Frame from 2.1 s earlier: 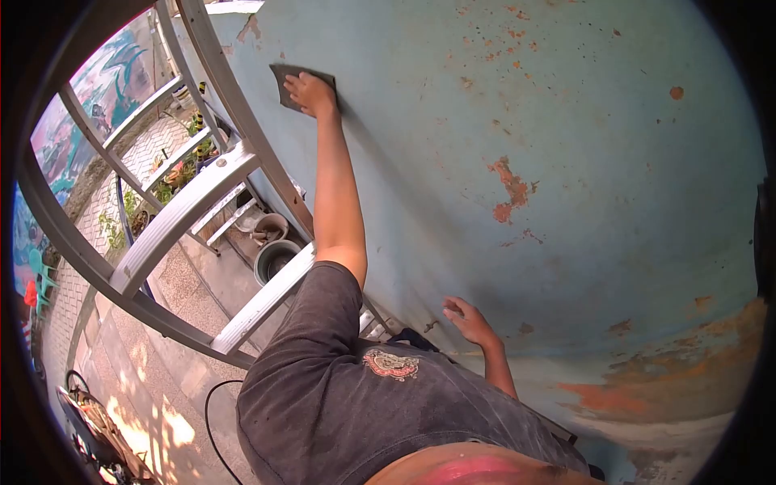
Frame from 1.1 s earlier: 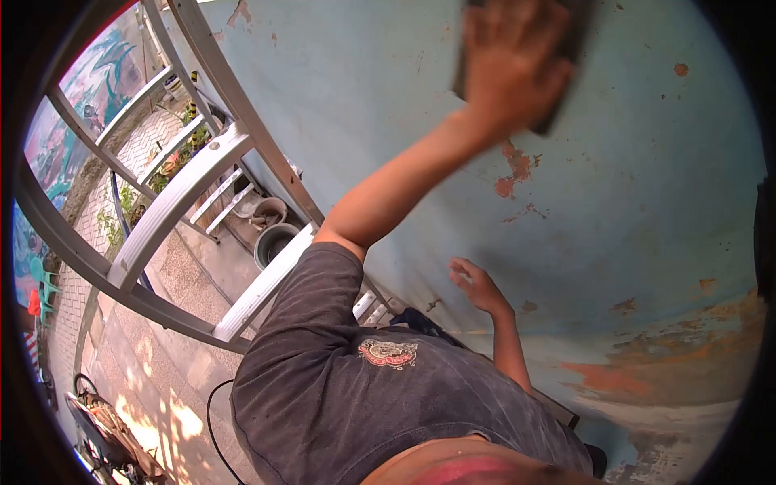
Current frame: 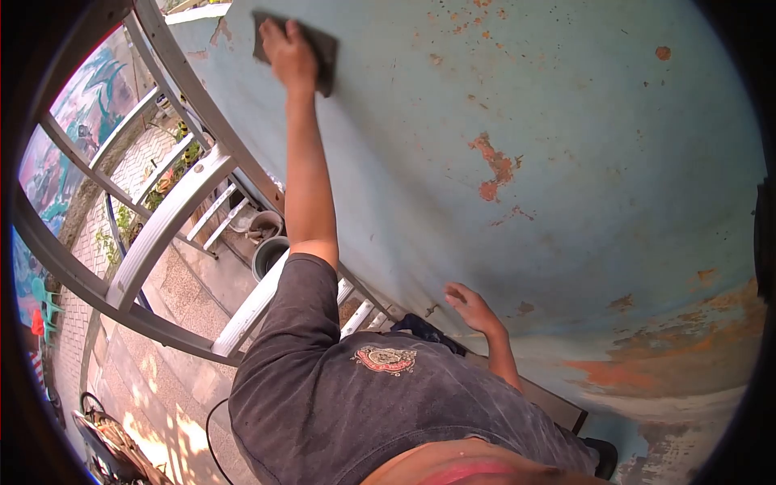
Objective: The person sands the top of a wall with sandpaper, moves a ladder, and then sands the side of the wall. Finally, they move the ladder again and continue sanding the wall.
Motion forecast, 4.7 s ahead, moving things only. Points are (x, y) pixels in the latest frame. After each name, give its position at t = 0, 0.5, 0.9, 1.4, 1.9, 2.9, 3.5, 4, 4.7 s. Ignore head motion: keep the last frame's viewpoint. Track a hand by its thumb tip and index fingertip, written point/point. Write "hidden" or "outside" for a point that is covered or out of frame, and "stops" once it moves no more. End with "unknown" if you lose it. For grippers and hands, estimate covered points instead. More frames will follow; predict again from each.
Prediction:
dark sandpaper sheet: (295, 53) (513, 81) (299, 78) (462, 44) (725, 187) (448, 86) (586, 175) (530, 192) (494, 162)
cigarette: (455, 298) (461, 291) (483, 316) (478, 311) (521, 319) (518, 358) (513, 344) (501, 328) (489, 310)
left hand: (293, 23)/(268, 19) (537, 124)/(544, 77) (295, 56)/(280, 48) (498, 50)/(495, 3) (726, 215)/(751, 203) (457, 63)/(418, 31) (599, 185)/(610, 142) (554, 202)/(543, 162) (519, 187)/(500, 143)
right hand: (447, 298)/(448, 284) (455, 295)/(457, 282) (476, 316)/(480, 304) (468, 312)/(467, 295) (514, 323)/(510, 305) (525, 351)/(519, 337) (512, 348)/(502, 333) (497, 331)/(490, 317) (478, 312)/(473, 299)

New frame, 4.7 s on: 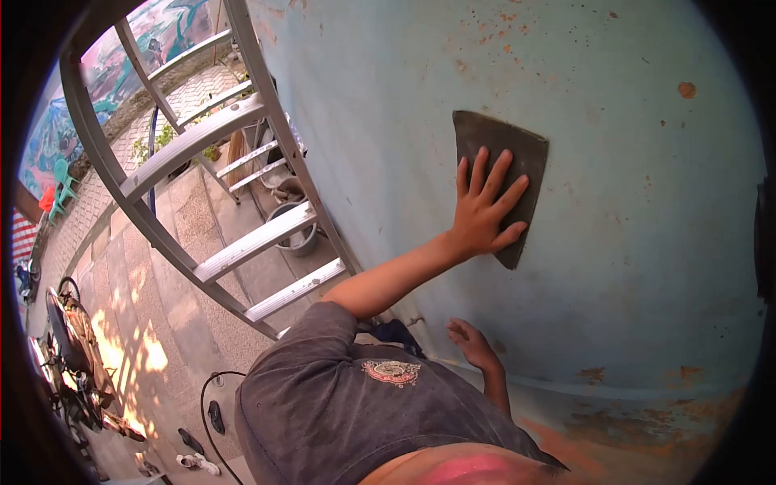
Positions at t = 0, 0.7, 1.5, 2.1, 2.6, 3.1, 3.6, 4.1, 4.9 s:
dark sandpaper sheet: (500, 182) (357, 131) (336, 37) (361, 86) (569, 201) (416, 204) (453, 248) (601, 321) (603, 344)
cigarette: (462, 335) (456, 312) (451, 304) (448, 322) (447, 334) (457, 366) (465, 385) (470, 386) (472, 391)
left hand: (518, 215)/(510, 165) (348, 110)/(340, 107) (336, 18)/(323, 10) (359, 66)/(345, 57) (582, 259)/(601, 218) (418, 187)/(398, 173) (454, 242)/(436, 218) (620, 333)/(638, 290) (595, 380)/(610, 343)
right hand: (450, 333)/(451, 320) (450, 311)/(454, 299) (443, 304)/(446, 291) (440, 324)/(442, 308) (442, 341)/(441, 322) (459, 376)/(460, 361) (467, 390)/(467, 374) (469, 391)/(469, 374) (475, 396)/(479, 381)

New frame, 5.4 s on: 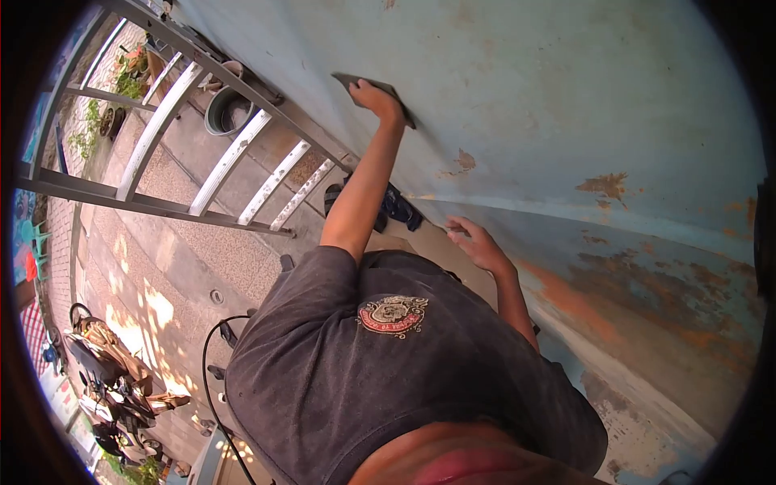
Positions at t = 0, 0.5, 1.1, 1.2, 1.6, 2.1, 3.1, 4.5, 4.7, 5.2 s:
dark sandpaper sheet: (375, 97) (321, 46) outside outside (346, 96) (328, 76) (426, 168) (365, 102) (266, 0) (295, 43)
cigarette: (447, 229) (445, 220) (411, 203) (409, 197) (399, 192) (455, 225) (484, 261) (438, 209) (408, 179) (389, 151)
left hand: (362, 78)/(353, 74) outside outside outside (316, 73)/(317, 71) (316, 63)/(316, 57) (404, 141)/(416, 130) (340, 75)/(345, 68) outside (277, 25)/(272, 25)
right hand: (449, 233)/(449, 217) (438, 223)/(438, 209) (405, 207)/(406, 195) (403, 200)/(404, 189) (399, 199)/(400, 188) (454, 232)/(451, 219) (484, 267)/(479, 253) (436, 214)/(432, 201) (412, 189)/(409, 177) (381, 151)/(383, 142)

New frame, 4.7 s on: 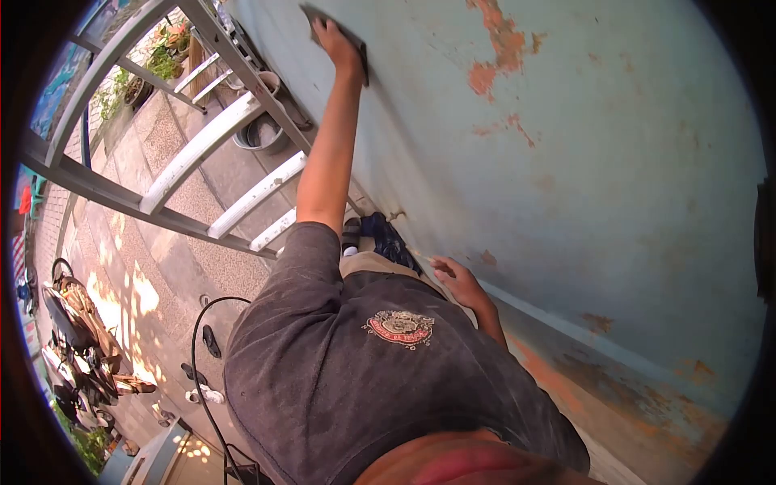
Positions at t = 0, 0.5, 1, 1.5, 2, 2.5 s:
dark sandpaper sheet: (336, 41) (348, 89) outside (410, 100) (457, 171) (446, 252)
cigarette: (433, 262) (423, 235) (412, 205) (424, 182) hidden hidden
left hand: (334, 40)/(327, 34) (335, 65)/(329, 62) unknown
right hand: (436, 273)/(434, 259) (417, 236)/(418, 223) (404, 207)/(405, 192) (411, 187)/(426, 167) (456, 225)/(459, 223) (470, 278)/(471, 283)

